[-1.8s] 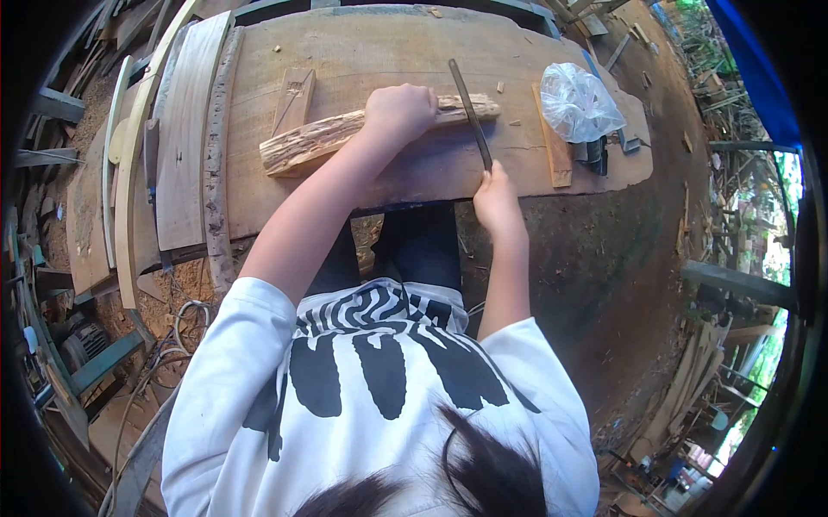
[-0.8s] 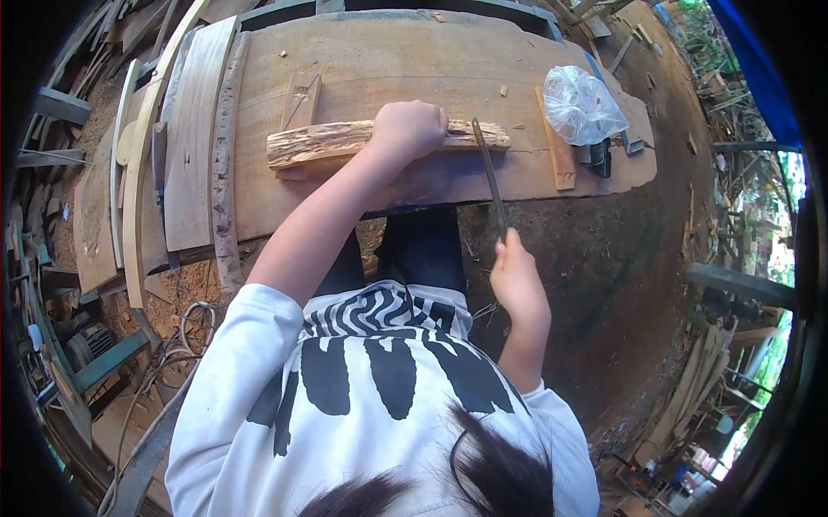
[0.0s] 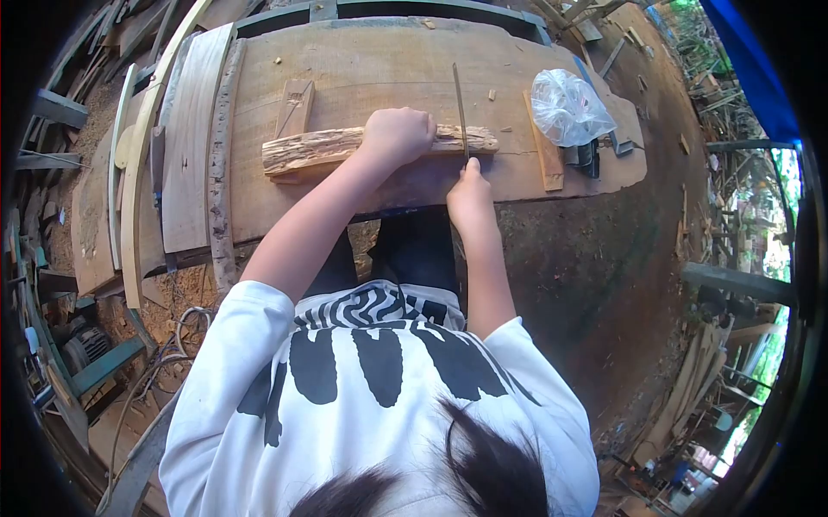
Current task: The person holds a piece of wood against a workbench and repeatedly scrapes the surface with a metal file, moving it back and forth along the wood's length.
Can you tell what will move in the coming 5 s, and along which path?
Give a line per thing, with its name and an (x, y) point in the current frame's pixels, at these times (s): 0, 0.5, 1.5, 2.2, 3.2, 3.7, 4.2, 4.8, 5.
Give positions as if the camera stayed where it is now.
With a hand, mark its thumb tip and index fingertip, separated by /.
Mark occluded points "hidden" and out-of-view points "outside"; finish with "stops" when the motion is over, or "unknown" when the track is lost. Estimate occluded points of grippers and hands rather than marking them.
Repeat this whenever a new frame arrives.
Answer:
long metal file: (461, 112) (465, 132) (462, 172) (471, 170) (460, 122) (462, 127) (466, 155) (466, 157) (459, 115)
right hand: (464, 178)/(468, 171) (473, 189)/(474, 186) (481, 228)/(479, 243) (474, 232)/(479, 227) (473, 180)/(474, 176) (470, 198)/(472, 191) (468, 236)/(483, 184) (469, 239)/(476, 186) (466, 187)/(473, 139)

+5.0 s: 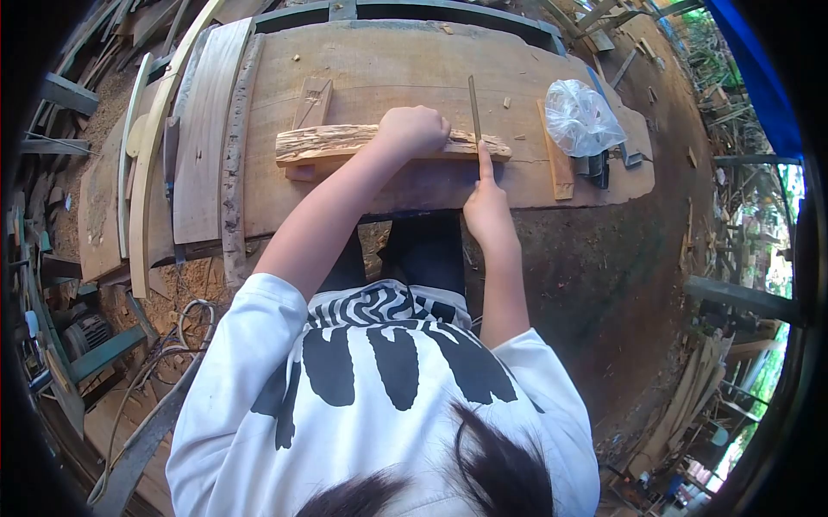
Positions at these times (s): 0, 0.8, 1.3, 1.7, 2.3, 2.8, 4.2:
long metal file: (476, 121) (486, 178) (481, 142) (476, 110) (473, 111) (476, 125) (482, 156)
right hand: (480, 192)/(489, 145) (491, 257)/(499, 204) (491, 206)/(495, 161) (476, 188)/(487, 140) (480, 184)/(487, 137) (476, 207)/(485, 153) (489, 234)/(496, 181)

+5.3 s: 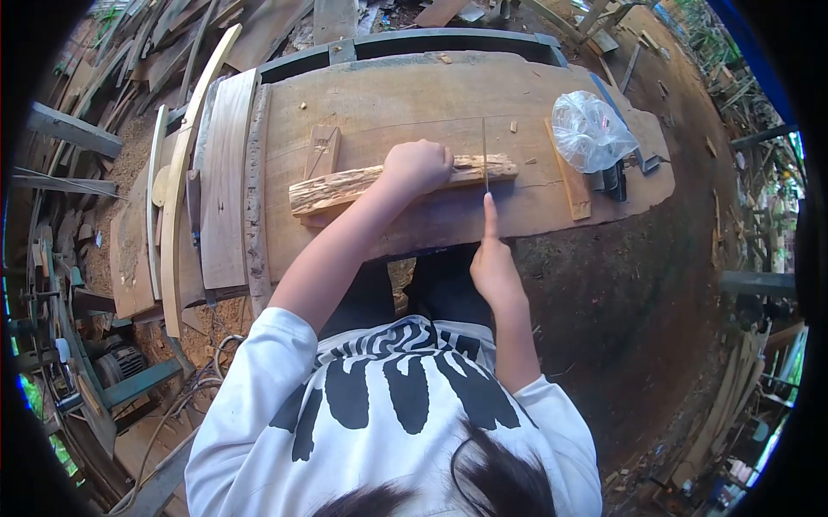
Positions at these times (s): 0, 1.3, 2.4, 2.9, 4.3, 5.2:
long metal file: (485, 164) (497, 215) (487, 189) (492, 205) (480, 155) (492, 213)
right hand: (484, 251)/(494, 200) (509, 291)/(515, 247) (498, 263)/(502, 216) (508, 282)/(509, 234) (488, 226)/(493, 183) (499, 290)/(505, 242)

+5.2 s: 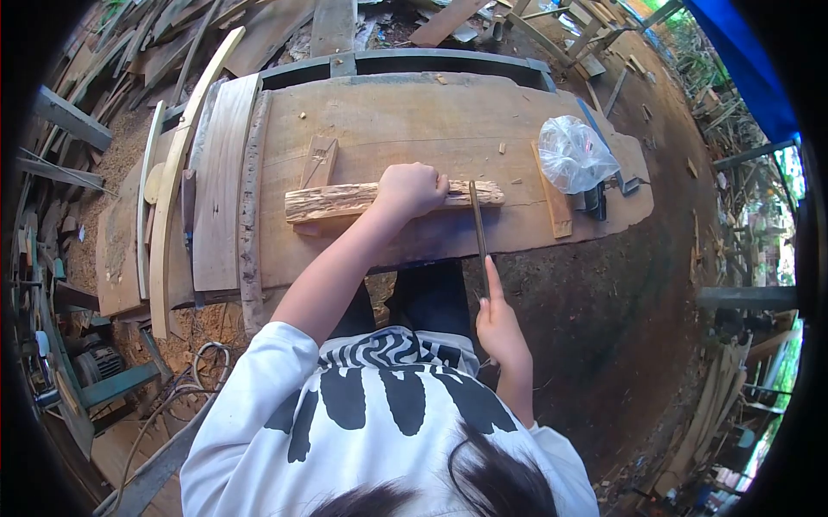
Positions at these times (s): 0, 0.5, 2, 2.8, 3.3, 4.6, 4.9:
long metal file: (480, 229) (476, 218) (462, 166) (475, 218) (470, 185) (474, 214) (472, 186)
left hand: (443, 179)/(425, 192) (437, 174)/(422, 174) (436, 169)/(425, 169) (442, 166)/(426, 169) (440, 171)/(433, 169) stops
right hand: (485, 302)/(491, 257) (476, 285)/(485, 243) (474, 227)/(476, 187) (484, 289)/(488, 245) (479, 255)/(482, 213) (474, 288)/(481, 246) (473, 258)/(482, 216)

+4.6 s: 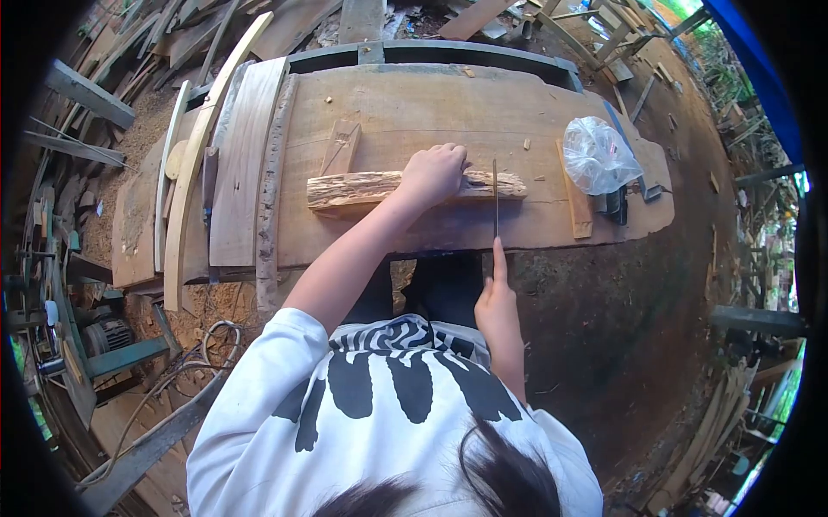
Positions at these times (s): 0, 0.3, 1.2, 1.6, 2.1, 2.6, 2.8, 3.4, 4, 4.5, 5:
long metal file: (495, 207) (494, 178) (496, 190) (492, 162) (498, 205) (497, 213) (497, 222) (497, 218) (495, 218) (488, 153) (495, 204)
small wooden block: (336, 164) (336, 164) (336, 164) (336, 164) (336, 164) (336, 164) (336, 164) (334, 172) (326, 182) stops
left hand: (466, 164)/(456, 163) (466, 166)/(457, 164) (464, 165)/(452, 166) (464, 167)/(452, 167) (459, 155)/(446, 154) (453, 157)/(441, 156) (452, 159)/(439, 159) (378, 133)/(360, 138) (457, 151)/(439, 160) (465, 159)/(446, 171) (461, 158)/(446, 170)
right hand: (490, 281)/(501, 239) (492, 251)/(503, 209) (495, 265)/(504, 223) (499, 229)/(503, 190) (500, 281)/(509, 237) (507, 278)/(511, 243) (503, 291)/(510, 256) (501, 287)/(510, 251) (496, 288)/(503, 252) (490, 211)/(495, 174) (499, 270)/(504, 232)

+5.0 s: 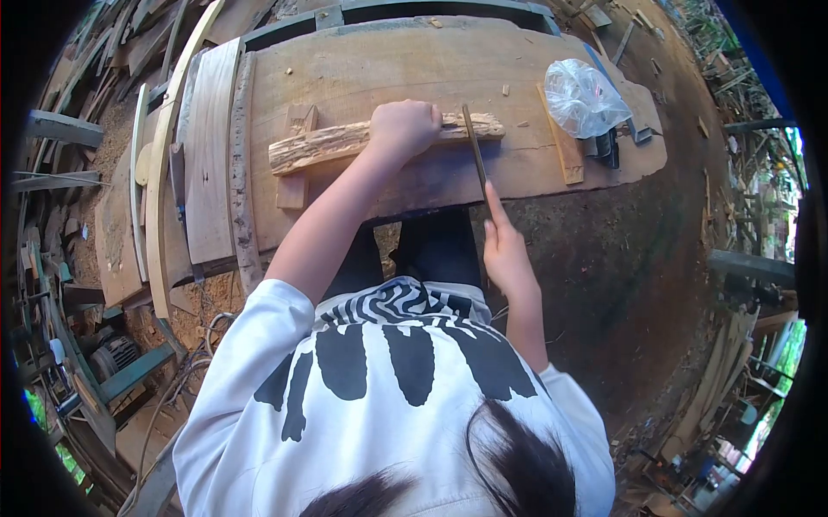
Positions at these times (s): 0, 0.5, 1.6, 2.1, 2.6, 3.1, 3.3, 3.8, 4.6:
long metal file: (477, 154) (473, 147) (476, 155) (464, 115) (462, 111) (481, 171) (466, 121) (481, 168) (459, 119)
right hand: (490, 224)/(490, 183) (485, 212)/(487, 172) (487, 224)/(488, 186) (475, 180)/(476, 141) (477, 174)/(475, 136) (496, 248)/(496, 207) (481, 187)/(479, 148) (493, 243)/(495, 204) (479, 181)/(478, 141)

